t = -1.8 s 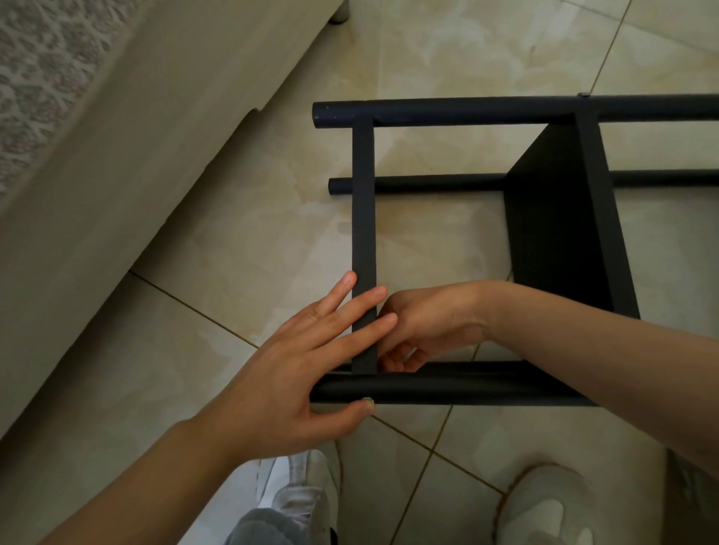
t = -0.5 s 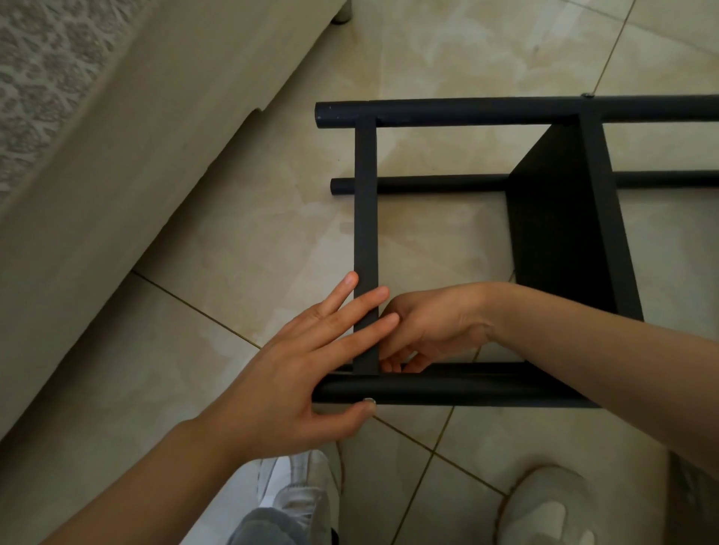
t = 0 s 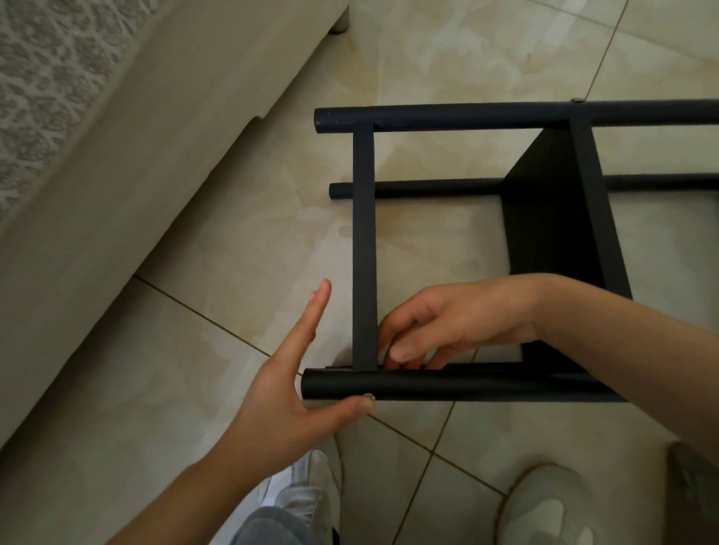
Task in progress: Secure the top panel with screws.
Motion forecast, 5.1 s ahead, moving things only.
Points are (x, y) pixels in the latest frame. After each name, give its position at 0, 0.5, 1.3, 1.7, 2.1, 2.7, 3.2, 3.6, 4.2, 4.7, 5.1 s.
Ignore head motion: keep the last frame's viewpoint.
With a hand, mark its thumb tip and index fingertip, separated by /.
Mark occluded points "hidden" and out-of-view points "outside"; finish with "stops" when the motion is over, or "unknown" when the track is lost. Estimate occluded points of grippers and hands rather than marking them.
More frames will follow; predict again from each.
black three-tier shelf rack: (558, 244) (588, 267) outside outside hidden hidden hidden hidden hidden hidden hidden
left hand: (368, 402)/(328, 284) (370, 367)/(346, 314) unknown
right hand: (388, 355)/(371, 365) (451, 375)/(423, 360) outside unknown

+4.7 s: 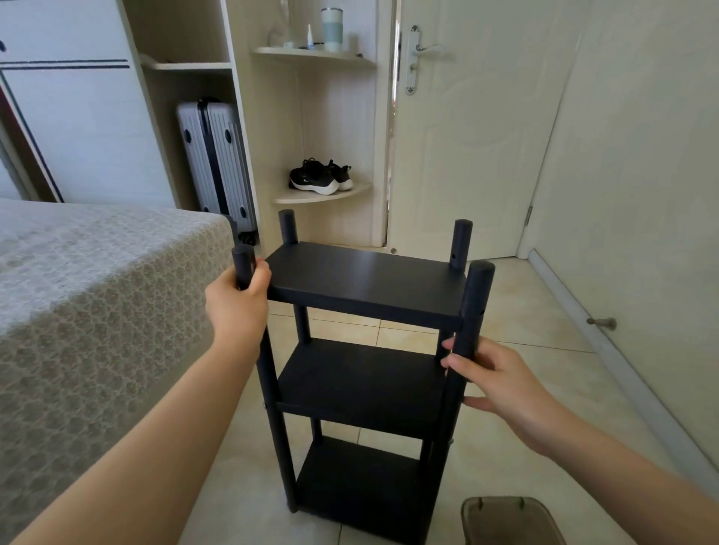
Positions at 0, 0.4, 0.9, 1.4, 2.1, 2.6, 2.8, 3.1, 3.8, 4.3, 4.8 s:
black three-tier shelf rack: (359, 385) (370, 391) (382, 395) (392, 381) (387, 377) (389, 378) (388, 379) (386, 379) (384, 384) (391, 386) (398, 385)
translucent brown plastic bin: (511, 524) (511, 524) (511, 524) (511, 524) (511, 524) (511, 524) (511, 524) (511, 524) (511, 524) outside outside
left hand: (261, 258)/(260, 286) (280, 271)/(239, 270) (450, 347)/(442, 335) (468, 337)/(467, 332) (470, 315)/(476, 318) (474, 318)/(478, 322) (471, 317)/(474, 321) (468, 317)/(473, 318) (460, 325)/(463, 317) (464, 326)/(468, 319) (467, 327)/(475, 327)
right hand: (448, 357)/(442, 341) (456, 365)/(448, 348) (456, 365)/(461, 340) (464, 356)/(474, 344) (467, 355)/(476, 350) (468, 356)/(481, 352) (468, 356)/(480, 352) (472, 361)/(474, 346) (504, 464)/(505, 458) outside (465, 535)/outside

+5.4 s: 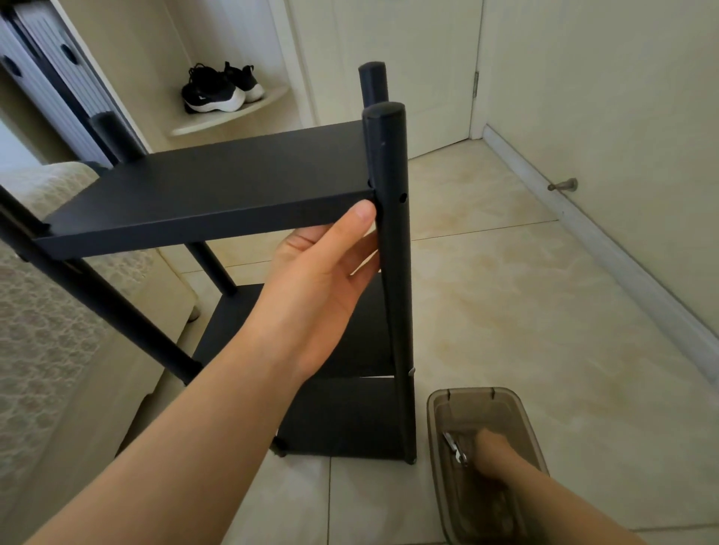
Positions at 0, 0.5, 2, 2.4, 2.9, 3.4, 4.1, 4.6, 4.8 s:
black three-tier shelf rack: (301, 331) (302, 327) (301, 332) (277, 343) (271, 343) (266, 335) (262, 338) stops
long silver screw: hidden hidden hidden (448, 371) (399, 258) (421, 200) (426, 207) (422, 204) (417, 204)
left hand: (373, 215)/(386, 220) (372, 216)/(387, 217) (373, 220)/(392, 220) (371, 219)/(387, 216) (368, 217)/(388, 226) (362, 213)/(389, 213) (367, 209)/(398, 208) (369, 204)/(390, 199) (369, 204)/(389, 204)
right hand: (472, 448)/(474, 442) (486, 446)/(480, 443) (465, 452)/(461, 443) (447, 382)/(439, 380) (409, 260)/(408, 253) (423, 214)/(434, 203) (421, 223)/(432, 208) (408, 215)/(418, 200) (402, 212)/(413, 198)

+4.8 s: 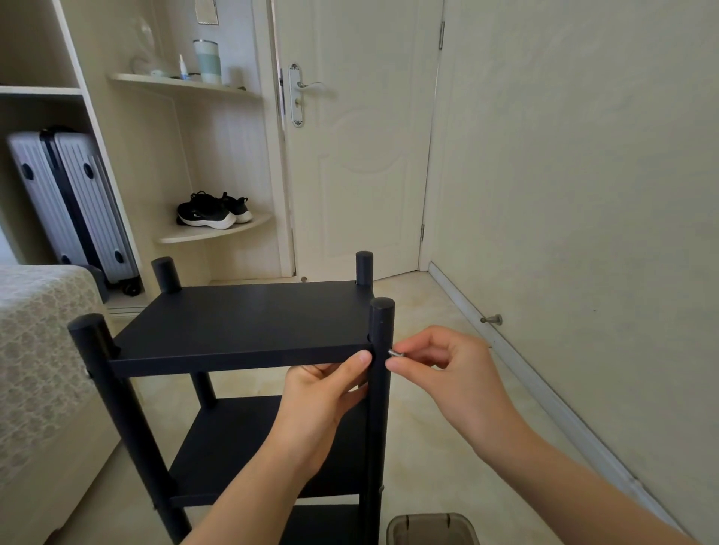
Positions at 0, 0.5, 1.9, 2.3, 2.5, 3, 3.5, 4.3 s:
black three-tier shelf rack: (277, 447) (278, 448) (275, 447) (275, 444) (276, 445) (277, 445) (279, 443) (293, 447)
left hand: (365, 351)/(376, 350) (364, 352)/(377, 352) (365, 349)/(376, 345) (385, 371)/(361, 369) (387, 350)/(356, 328) (386, 346)/(357, 325) (383, 342)/(359, 325) (386, 339)/(361, 316)
right hand: (385, 357)/(394, 351) (383, 355)/(395, 352) (380, 349)/(384, 312) (381, 352)/(366, 314) (382, 350)/(365, 316) (373, 315)/(352, 326) (371, 304)/(348, 324) (425, 462)/(422, 472)

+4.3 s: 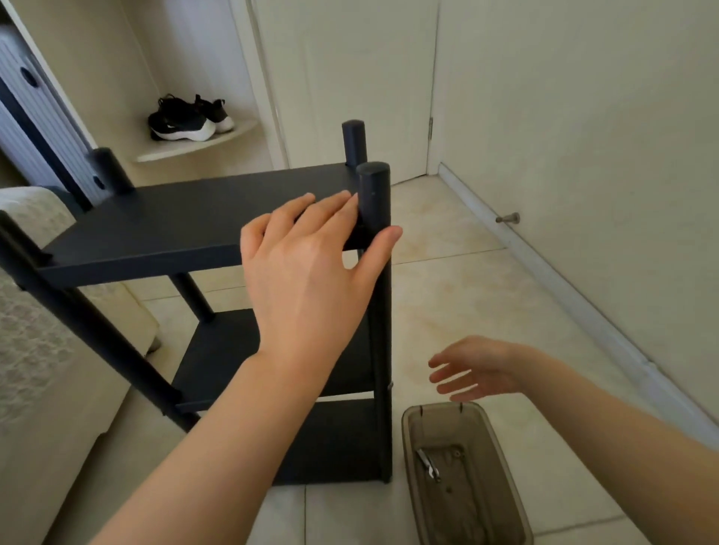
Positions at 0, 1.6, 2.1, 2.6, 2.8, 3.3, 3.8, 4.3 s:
black three-tier shelf rack: (283, 354) (316, 347) (292, 350) (284, 350) (283, 350) (242, 310) (229, 286) (244, 314)
left hand: (386, 222)/(353, 200) (400, 225)/(368, 207) (397, 220)/(372, 201) (402, 217)/(368, 221) (398, 215)/(378, 214) (291, 142)/(276, 142) (194, 118)/(186, 117) (139, 222)/(126, 201)
right hand: (437, 360)/(434, 369) (456, 424)/(456, 424) (451, 340)/(451, 348) (383, 293)/(363, 297) (377, 295)/(359, 296) (330, 231)/(317, 237) (287, 183)/(276, 193) (253, 218)/(251, 229)

